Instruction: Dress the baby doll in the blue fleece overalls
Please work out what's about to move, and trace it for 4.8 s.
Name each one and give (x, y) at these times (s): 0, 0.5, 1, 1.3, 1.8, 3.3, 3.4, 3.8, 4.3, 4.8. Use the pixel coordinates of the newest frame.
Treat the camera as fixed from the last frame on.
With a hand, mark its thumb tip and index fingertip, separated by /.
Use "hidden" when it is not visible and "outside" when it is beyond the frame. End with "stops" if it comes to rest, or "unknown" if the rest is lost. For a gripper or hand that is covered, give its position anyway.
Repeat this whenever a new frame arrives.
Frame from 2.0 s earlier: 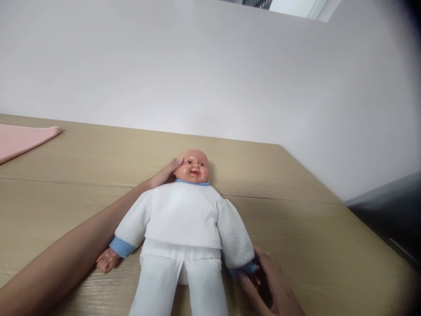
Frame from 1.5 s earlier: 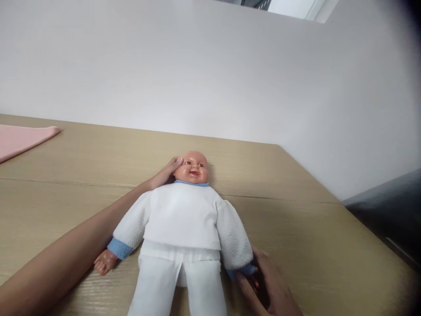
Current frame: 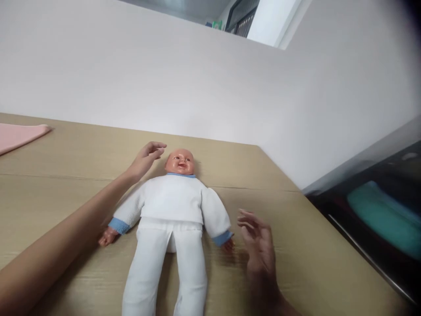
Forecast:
right hand: (245, 228)/(244, 217) (315, 297)/(277, 287) outside outside outside unknown

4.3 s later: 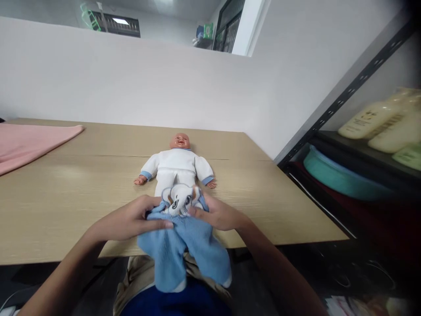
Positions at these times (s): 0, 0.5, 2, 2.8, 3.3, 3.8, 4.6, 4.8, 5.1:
blue fleece overalls: (183, 235) (171, 235) (182, 227) (180, 217) (175, 216) (175, 227) (174, 235) (174, 229) (175, 219)
left hand: (172, 226)/(169, 216) (158, 247)/(168, 225) (150, 231)/(163, 221) (168, 223)/(169, 216) (166, 214)/(162, 201) (161, 223)/(153, 221) (160, 237)/(160, 218) (159, 227)/(156, 212) (155, 214)/(158, 207)
right hand: (184, 212)/(176, 198) (179, 219)/(168, 209) (191, 226)/(173, 214) (173, 215)/(174, 201) (173, 215)/(177, 205) (170, 220)/(175, 215) (177, 234)/(177, 222) (176, 232)/(175, 218) (172, 221)/(169, 211)

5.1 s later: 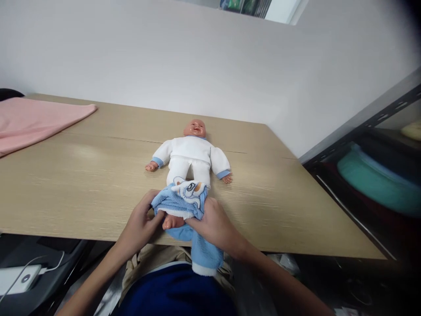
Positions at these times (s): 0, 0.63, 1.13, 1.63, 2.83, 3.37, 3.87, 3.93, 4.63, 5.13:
blue fleece overalls: (187, 212) (190, 200) (196, 204) (201, 204) (197, 199) (199, 193) (201, 189) (200, 190) (199, 190) (202, 197)
left hand: (166, 205)/(170, 198) (164, 197)/(163, 189) (194, 193)/(199, 173) (203, 191)/(205, 189) (184, 198)/(208, 188) (198, 183)/(202, 187) unknown
right hand: (184, 215)/(182, 204) (194, 203)/(193, 190) (207, 183)/(198, 181) (202, 201)/(214, 199) (212, 192)/(205, 193) (222, 195)/(207, 190) (229, 188)/(222, 203) (236, 200)/(224, 204) (205, 187)/(204, 184) (223, 193)/(228, 190)

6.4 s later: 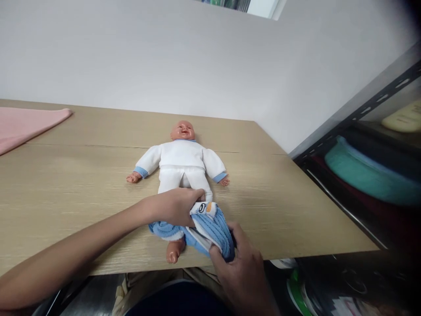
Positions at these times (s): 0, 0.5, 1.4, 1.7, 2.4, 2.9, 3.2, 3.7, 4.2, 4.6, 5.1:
blue fleece overalls: (199, 228) (199, 230) (195, 210) (195, 209) (195, 212) (191, 199) (189, 196) (187, 186) (188, 187) stops
right hand: (216, 243)/(217, 229) (218, 232)/(217, 223) (218, 217)/(219, 208) (219, 216)/(219, 200) (217, 204)/(213, 197) (207, 174)/(207, 177) (203, 173)/(205, 175) (198, 159)/(199, 165) (204, 160)/(198, 166) (202, 167)/(207, 170) (202, 163)/(201, 167)

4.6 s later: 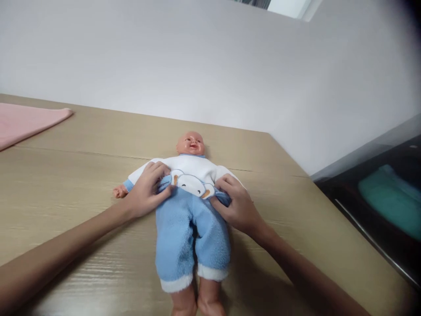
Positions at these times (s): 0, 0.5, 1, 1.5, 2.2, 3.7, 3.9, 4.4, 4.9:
blue fleece overalls: (192, 219) (193, 217) (191, 206) (192, 213) (197, 207) (194, 209) (193, 213) (191, 208) (187, 212)
left hand: (176, 181)/(169, 182) (170, 186)/(164, 190) (168, 169)/(166, 170) (166, 189)/(168, 187) (167, 191)/(168, 189) unknown
right hand: (209, 194)/(215, 198) (209, 185)/(207, 189) (215, 175)/(211, 172) (218, 198)/(213, 198) (217, 181)/(208, 193) (223, 184)/(217, 185) (219, 182)/(214, 188) (224, 178)/(218, 186) (219, 181)/(218, 187)

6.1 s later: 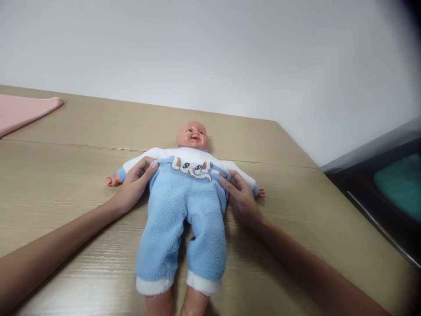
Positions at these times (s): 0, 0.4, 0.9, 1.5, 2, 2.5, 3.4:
left hand: (161, 164)/(160, 171) (158, 162)/(156, 166) (152, 161)/(151, 166) (146, 160)/(149, 166) (143, 178)/(145, 175) (135, 156)/(139, 163) unknown
right hand: (219, 178)/(223, 175) (223, 177)/(228, 173) (168, 149)/(163, 145) (142, 164)/(137, 163) (168, 155)/(149, 146) (160, 154)/(159, 160) (181, 153)/(182, 154)

